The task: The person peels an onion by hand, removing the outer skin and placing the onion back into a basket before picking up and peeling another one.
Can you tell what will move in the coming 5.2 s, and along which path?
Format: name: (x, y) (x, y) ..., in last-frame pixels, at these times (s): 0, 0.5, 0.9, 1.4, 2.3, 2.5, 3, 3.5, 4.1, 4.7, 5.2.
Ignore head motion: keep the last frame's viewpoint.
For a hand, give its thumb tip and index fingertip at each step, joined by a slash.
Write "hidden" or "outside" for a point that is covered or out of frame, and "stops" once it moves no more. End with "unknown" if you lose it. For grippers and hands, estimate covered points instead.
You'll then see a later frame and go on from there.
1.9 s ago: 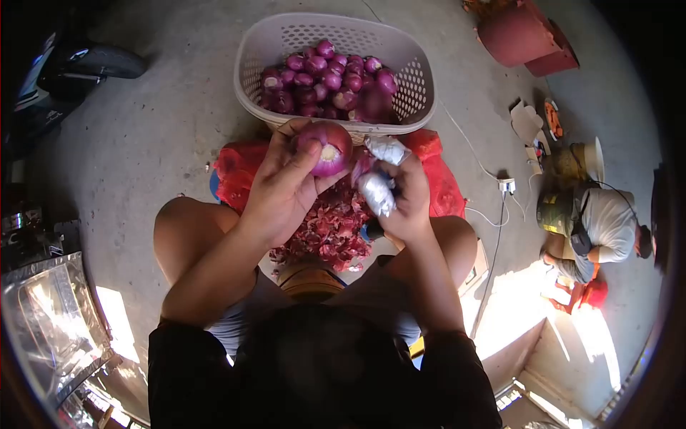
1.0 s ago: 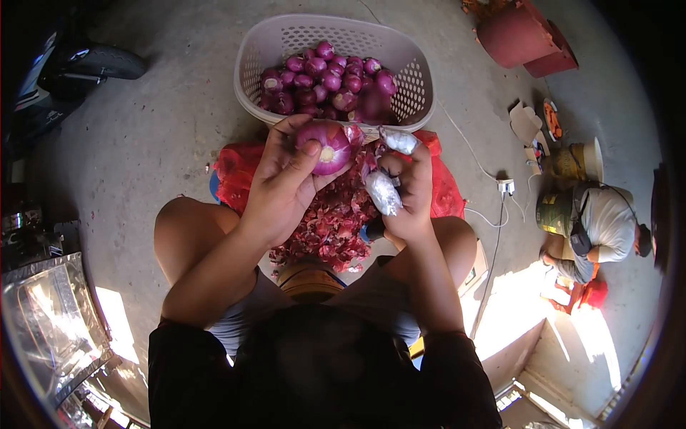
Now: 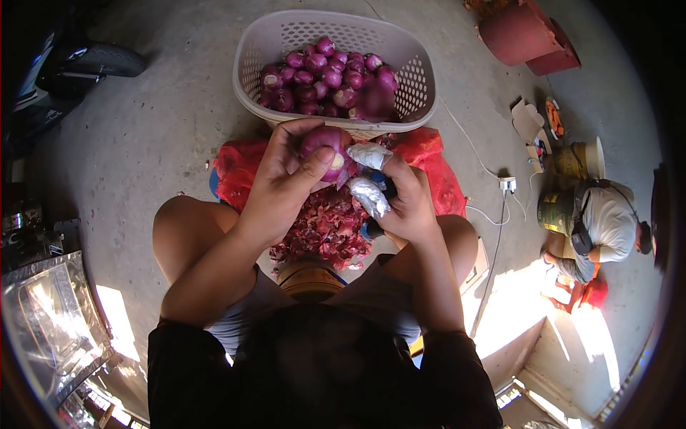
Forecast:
large red onion: (326, 152) (330, 157) (326, 155) (328, 158) (329, 153) (331, 155) (334, 159) (323, 147) (331, 153) (340, 161) (324, 151)
left hand: (325, 150)/(322, 121) (324, 154)/(325, 123) (326, 154)/(326, 124) (334, 156)/(328, 131) (338, 166)/(327, 124) (340, 171)/(327, 127) (328, 167)/(323, 124) (308, 144)/(313, 111) (321, 153)/(324, 116) (346, 186)/(336, 131) (317, 172)/(318, 114)
right hand: (355, 194)/(359, 155) (366, 180)/(382, 144) (356, 195)/(365, 155) (360, 195)/(364, 158) (349, 188)/(369, 145) (356, 179)/(370, 149) (373, 164)/(385, 139) (354, 194)/(384, 150) (356, 186)/(374, 151) (381, 164)/(390, 135) (383, 187)/(387, 127)

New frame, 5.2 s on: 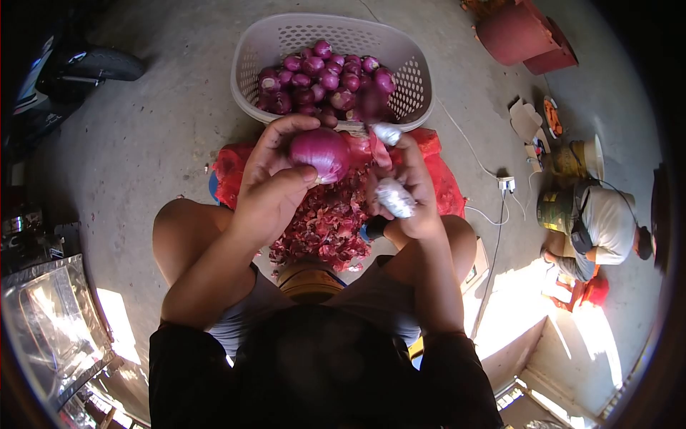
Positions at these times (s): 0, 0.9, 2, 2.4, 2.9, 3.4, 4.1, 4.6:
large red onion: (319, 154) (308, 138) (332, 159) (338, 164) (335, 158) (335, 161) (339, 167) (340, 170)
left hand: (312, 175)/(313, 118) (273, 119)/(317, 121) (332, 167)/(335, 142) (337, 177)/(336, 140) (343, 177)/(339, 121) (348, 185)/(343, 121) (351, 191)/(345, 119) (351, 207)/(345, 126)
right hand: (378, 188)/(381, 130) (363, 201)/(381, 139) (352, 197)/(363, 158) (387, 180)/(407, 150) (356, 200)/(378, 152) (366, 190)/(383, 144) (386, 192)/(401, 141) (375, 186)/(384, 145)

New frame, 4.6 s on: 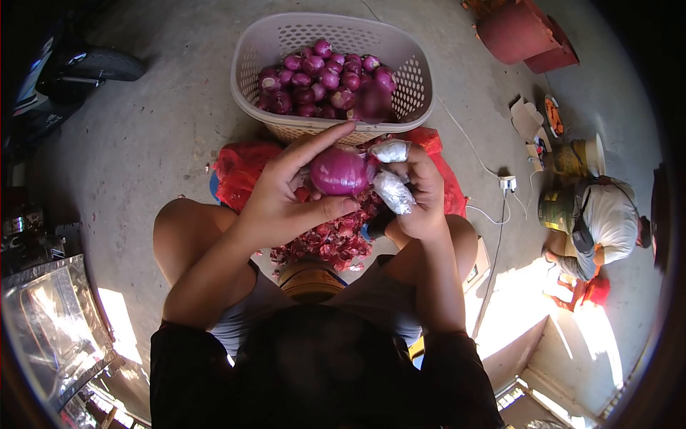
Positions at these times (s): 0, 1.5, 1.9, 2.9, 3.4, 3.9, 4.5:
large red onion: (339, 171) (333, 156) (334, 162) (335, 162) (335, 168) (314, 133) (309, 94)
small blue-handled knife: hidden (377, 191) hidden hidden hidden (391, 171) (365, 182)
left hand: (351, 208)/(344, 126) (315, 164)/(340, 136) (312, 167)/(342, 142) (309, 166)/(346, 147) (307, 175)/(346, 144) (309, 136)/(315, 120) (316, 99)/(305, 88)
right hand: (374, 186)/(384, 145) (348, 204)/(375, 155) (382, 187)/(409, 147) (382, 194)/(398, 143) (370, 191)/(382, 148) (376, 177)/(385, 143) (365, 199)/(362, 168)

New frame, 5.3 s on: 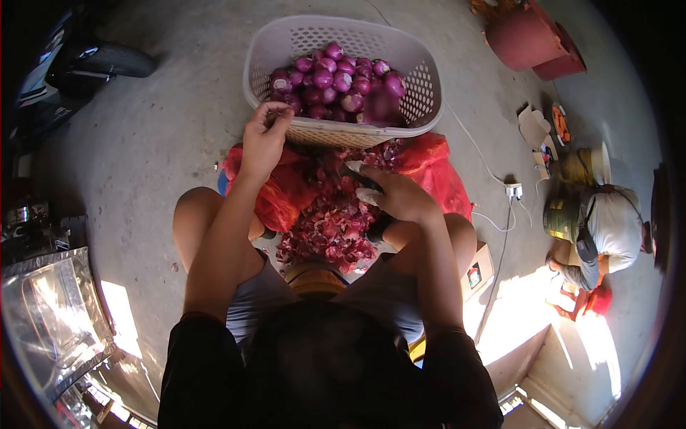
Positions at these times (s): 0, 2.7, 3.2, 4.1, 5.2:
small blue-handled knife: (362, 179) hidden (359, 169) (352, 166) (348, 168)

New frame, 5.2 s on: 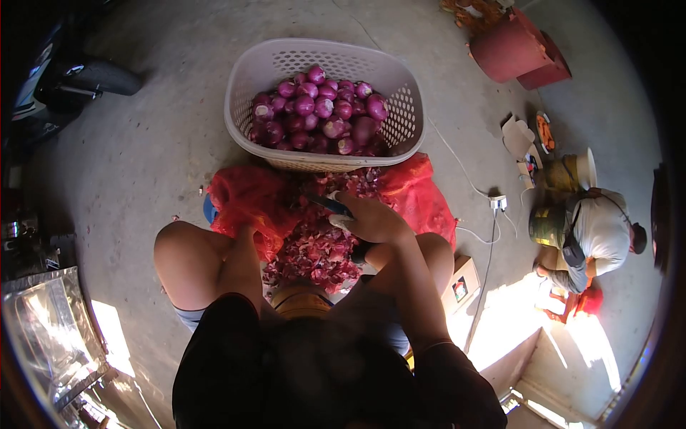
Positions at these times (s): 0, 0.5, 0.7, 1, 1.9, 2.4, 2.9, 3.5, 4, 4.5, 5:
dark red onion: hidden hidden hidden hidden (288, 183) (300, 179) (297, 184) (298, 189) (307, 191) (297, 176) (302, 171)
small blue-handled knife: (329, 204) (329, 202) (328, 204) (328, 203) (333, 179) (324, 184) (315, 191) (323, 184) (327, 183) (338, 192) (341, 190)
left hand: (258, 209)/(256, 210) (260, 211)/(258, 211) (262, 213)/(260, 213) (272, 214)/(270, 214) (275, 172)/(297, 162) (280, 160)/(308, 165) (276, 157)/(305, 175) (277, 160)/(307, 176) (293, 183)/(311, 161) (298, 187)/(303, 156) (303, 186)/(302, 150)
right hand: (335, 221)/(338, 200) (332, 219)/(337, 199) (330, 221)/(336, 200) (330, 220)/(336, 198) (344, 200)/(346, 163) (328, 206)/(327, 168) (324, 213)/(319, 178) (328, 203)/(321, 172) (333, 197)/(325, 173) (340, 213)/(331, 174) (344, 211)/(334, 180)

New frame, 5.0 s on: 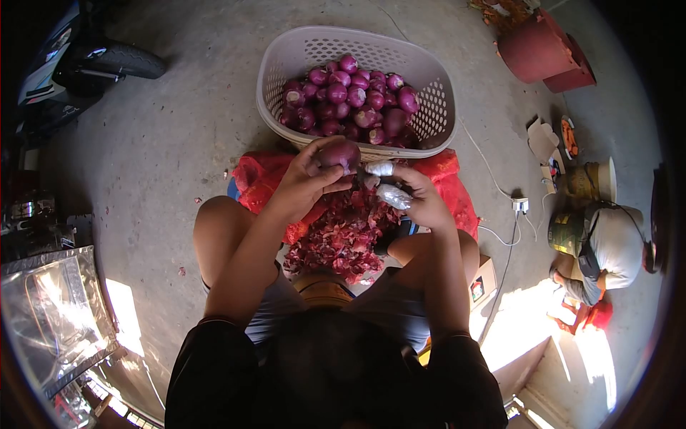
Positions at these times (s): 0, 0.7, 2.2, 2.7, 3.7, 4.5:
dark red onion: (339, 158) (339, 159) (344, 174) (345, 171) (336, 167) (326, 149)
small blue-handled knife: (377, 179) (371, 165) (364, 171) (368, 168) (365, 160) (370, 162)
left hand: (340, 172)/(339, 136) (332, 159)/(341, 134) (322, 155)/(352, 159) (319, 152)/(350, 159) (315, 151)/(341, 145) (309, 141)/(329, 135)
right hand: (379, 200)/(371, 168) (377, 186)/(381, 147) (371, 189)/(365, 158) (369, 184)/(364, 157) (374, 169)/(363, 148) (373, 177)/(367, 152)

